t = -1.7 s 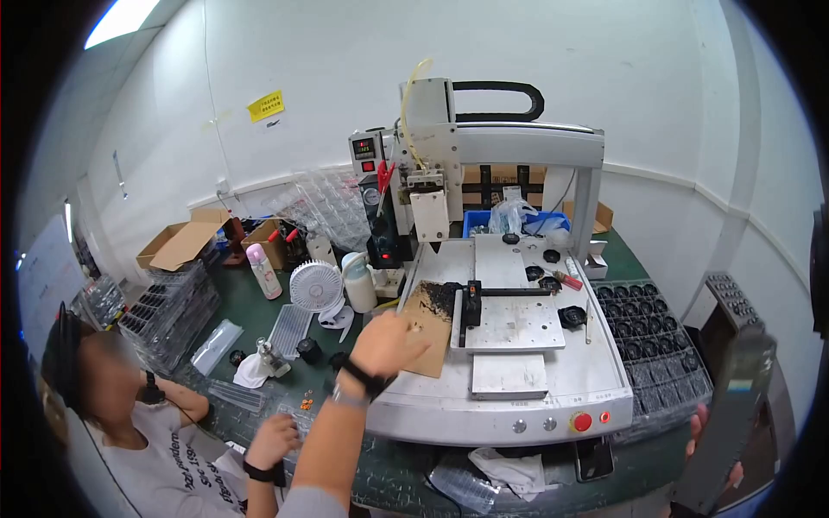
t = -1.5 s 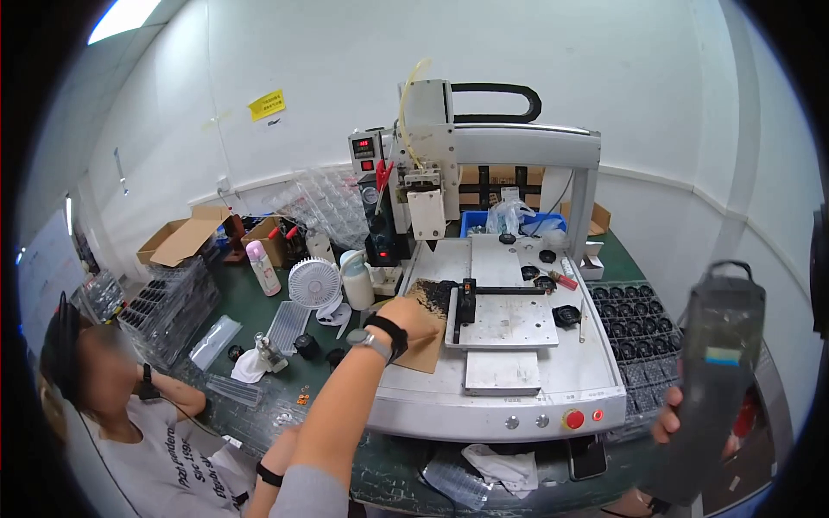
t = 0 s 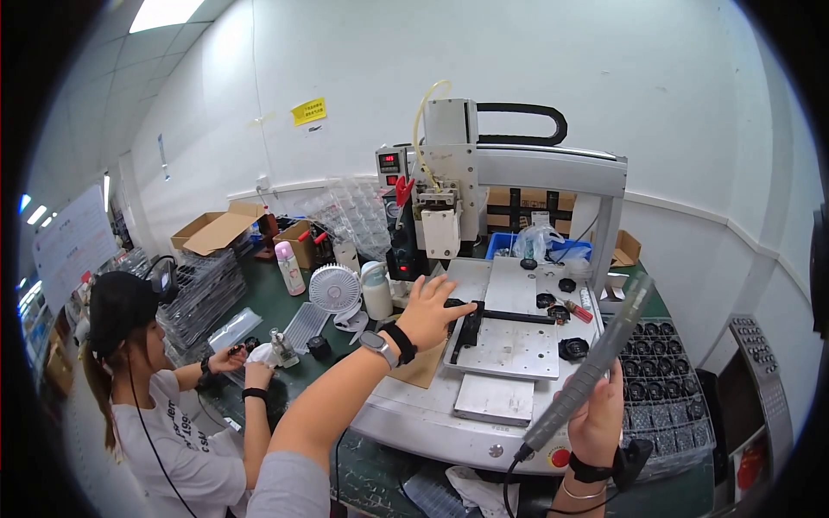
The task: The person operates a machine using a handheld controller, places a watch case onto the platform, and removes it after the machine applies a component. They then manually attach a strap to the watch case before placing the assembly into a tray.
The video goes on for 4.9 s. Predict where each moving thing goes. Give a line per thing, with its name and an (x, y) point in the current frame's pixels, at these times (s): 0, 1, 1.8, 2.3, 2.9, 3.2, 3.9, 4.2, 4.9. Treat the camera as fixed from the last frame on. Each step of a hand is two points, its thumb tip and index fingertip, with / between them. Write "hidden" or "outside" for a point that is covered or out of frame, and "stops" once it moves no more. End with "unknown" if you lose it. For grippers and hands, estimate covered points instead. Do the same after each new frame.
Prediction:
gray handheld controller: (589, 366) (544, 373) (545, 373) (556, 379) (588, 382) (605, 382) (607, 381) (604, 380) (552, 388)
left hand: (444, 319)/(473, 307) (515, 395)/(536, 379) (518, 405)/(540, 376) (528, 405)/(547, 378) (527, 417)/(548, 383) (529, 411)/(538, 391) (531, 409)/(538, 391) (531, 408)/(534, 396) (521, 418)/(545, 396)
right hand: (613, 379)/(601, 355) (538, 412)/(576, 360) (523, 414)/(576, 365) (526, 422)/(583, 366) (544, 432)/(593, 376) (548, 451)/(596, 384) (554, 448)/(600, 389) (557, 444)/(586, 384) (556, 421)/(592, 378)

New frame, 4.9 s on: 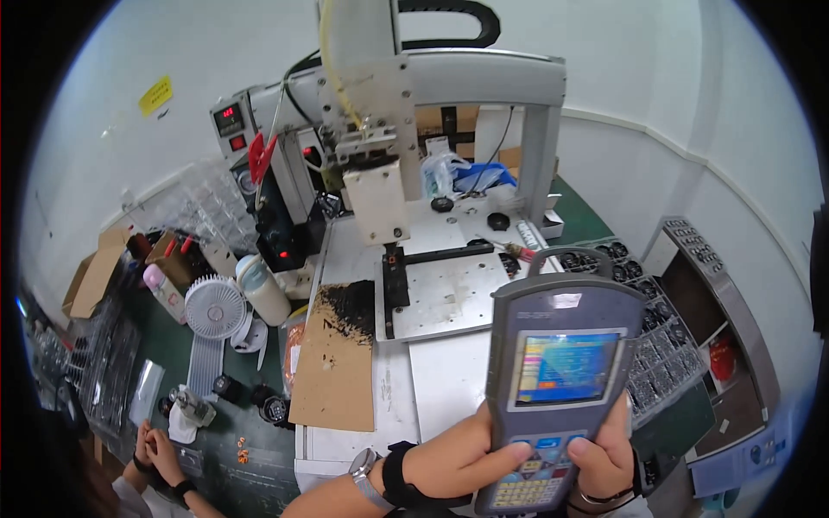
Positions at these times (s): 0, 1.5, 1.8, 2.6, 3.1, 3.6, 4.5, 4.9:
gray handheld controller: (554, 395) (678, 449) stops
glue-stained cardboard sheet: (338, 354) (338, 354) (358, 356) (337, 344) (331, 333) (334, 329) (326, 317) (326, 318)
left hand: (529, 452)/(542, 400) (335, 292)/(314, 280) (367, 314)/(333, 288) (368, 327)/(319, 279) (364, 310)/(330, 277) (362, 307)/(327, 275) (359, 295)/(318, 276) unknown
right hand: (578, 443)/(598, 362) (515, 515)/(522, 486) (508, 494)/(534, 466) (495, 479)/(506, 464) stops

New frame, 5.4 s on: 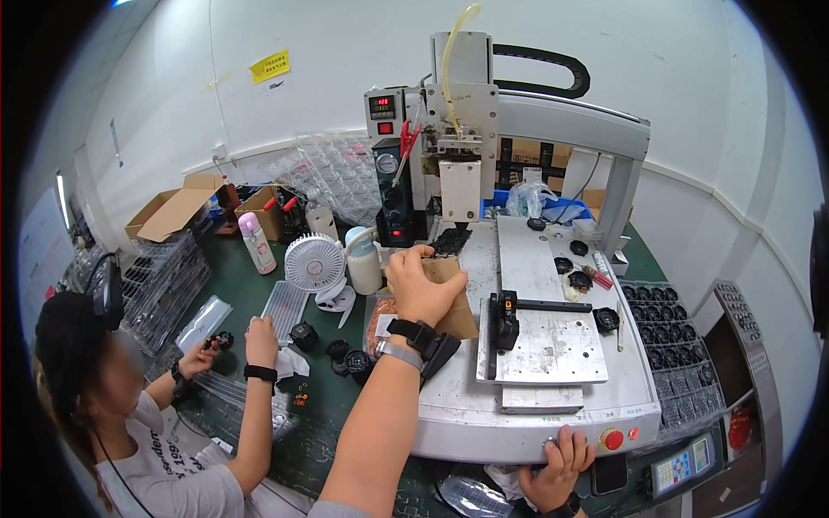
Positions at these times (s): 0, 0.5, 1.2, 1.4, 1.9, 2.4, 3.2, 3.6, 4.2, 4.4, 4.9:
glue-stained cardboard sheet: (443, 282) (439, 280) (449, 318) (442, 318) stops
black watch case with orange button: (606, 320) (606, 320) (606, 320) (606, 320) (597, 325) (592, 310) (590, 303) stops
left hand: (460, 275)/(428, 253) (456, 273)/(426, 253) (465, 323)/(438, 280) (458, 325)/(428, 282) (462, 330)/(417, 279) (458, 319)/(411, 281) (459, 315)/(415, 284) stops
right hand: (532, 467)/(548, 449) (556, 471)/(571, 454) (644, 442)/(650, 422) (627, 334)/(633, 317) (599, 308)/(603, 298) (589, 323)/(597, 306) (585, 312)/(596, 303) stops

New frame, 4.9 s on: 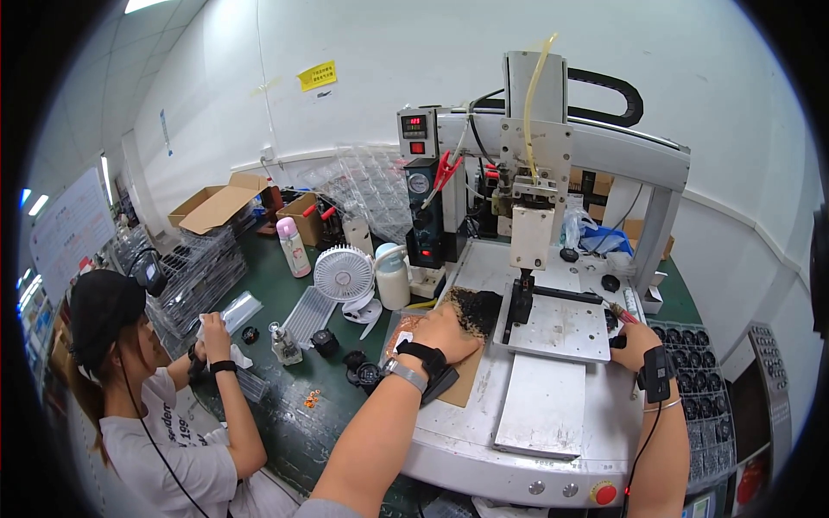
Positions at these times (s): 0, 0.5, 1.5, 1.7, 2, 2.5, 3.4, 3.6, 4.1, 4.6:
black watch case with orange button: (522, 303) (522, 303) (516, 343) (527, 300) (583, 449) (583, 449) (561, 478) (556, 485) (518, 342) (498, 375)
black watch case with orange button: (618, 342) (616, 342) (546, 348) (547, 350) (541, 355) (527, 344) (535, 352) (536, 356) (540, 360) (543, 363)
left hand: (481, 343)/(445, 308) (480, 342)/(445, 311) (520, 316)/(516, 318) (513, 307)/(515, 302) (512, 348)/(512, 341) (544, 418)/(559, 399) outside (557, 515)/(588, 457) (524, 375)/(516, 311) (507, 373)/(529, 348)
right hand: (609, 352)/(624, 344) (610, 353)/(623, 342) (537, 366)/(534, 330) (537, 369)/(533, 333) (531, 370)/(527, 331) (523, 360)/(521, 323) (527, 369)/(531, 341) (526, 372)/(529, 346) (529, 376)/(532, 348) (530, 379)/(534, 349)

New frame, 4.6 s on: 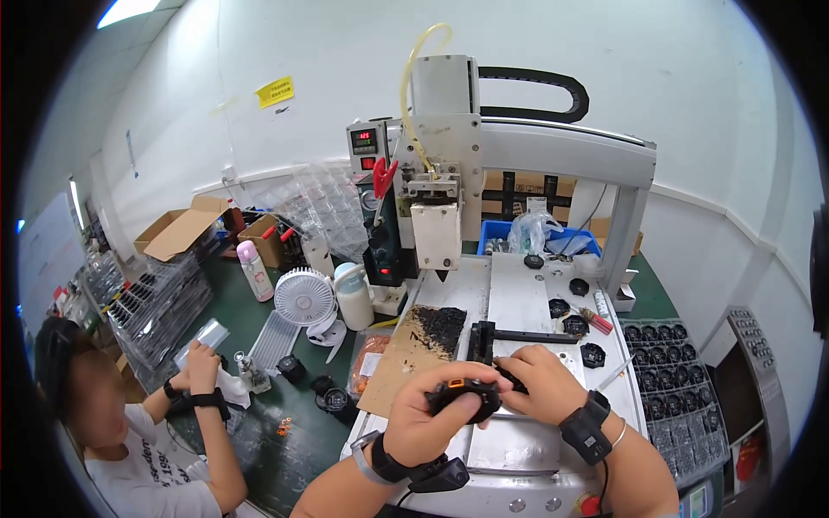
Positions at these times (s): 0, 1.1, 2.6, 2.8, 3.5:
black watch case with orange button: (462, 398) (474, 464) (508, 511) (360, 509) hidden
black watch case with orange button: (512, 378) (511, 378) (525, 355) (537, 341) (485, 343)
left hand: (468, 399)/(489, 373) (486, 473)/(470, 471) outside/(514, 514) (363, 514)/(370, 505) (300, 479)/(281, 459)
right hand: (499, 395)/(501, 365) (503, 397)/(503, 363) (509, 373)/(521, 337) (526, 349)/(536, 326) (495, 312)/(503, 295)

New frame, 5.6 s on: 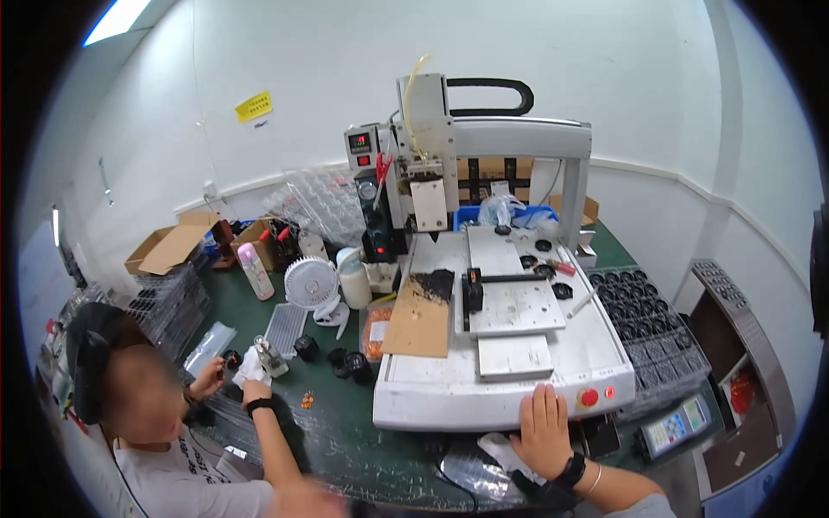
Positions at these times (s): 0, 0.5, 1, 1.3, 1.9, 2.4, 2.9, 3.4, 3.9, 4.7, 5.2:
glue-stained cardboard sheet: (420, 315) (420, 315) (420, 315) (420, 315) (420, 315) (420, 315) (432, 314) (432, 294) (432, 287) stops
left hand: outside (483, 312)/(471, 264) (483, 321)/(473, 274) (484, 324)/(471, 273) (483, 319)/(478, 282) (460, 287)/(446, 266) (453, 319)/(417, 288) (447, 291)/(411, 270) (439, 277)/(409, 270) stops
right hand: (517, 441)/(530, 399) (515, 439)/(524, 416) (519, 447)/(528, 429) (519, 447)/(529, 430) (523, 443)/(534, 424) stops

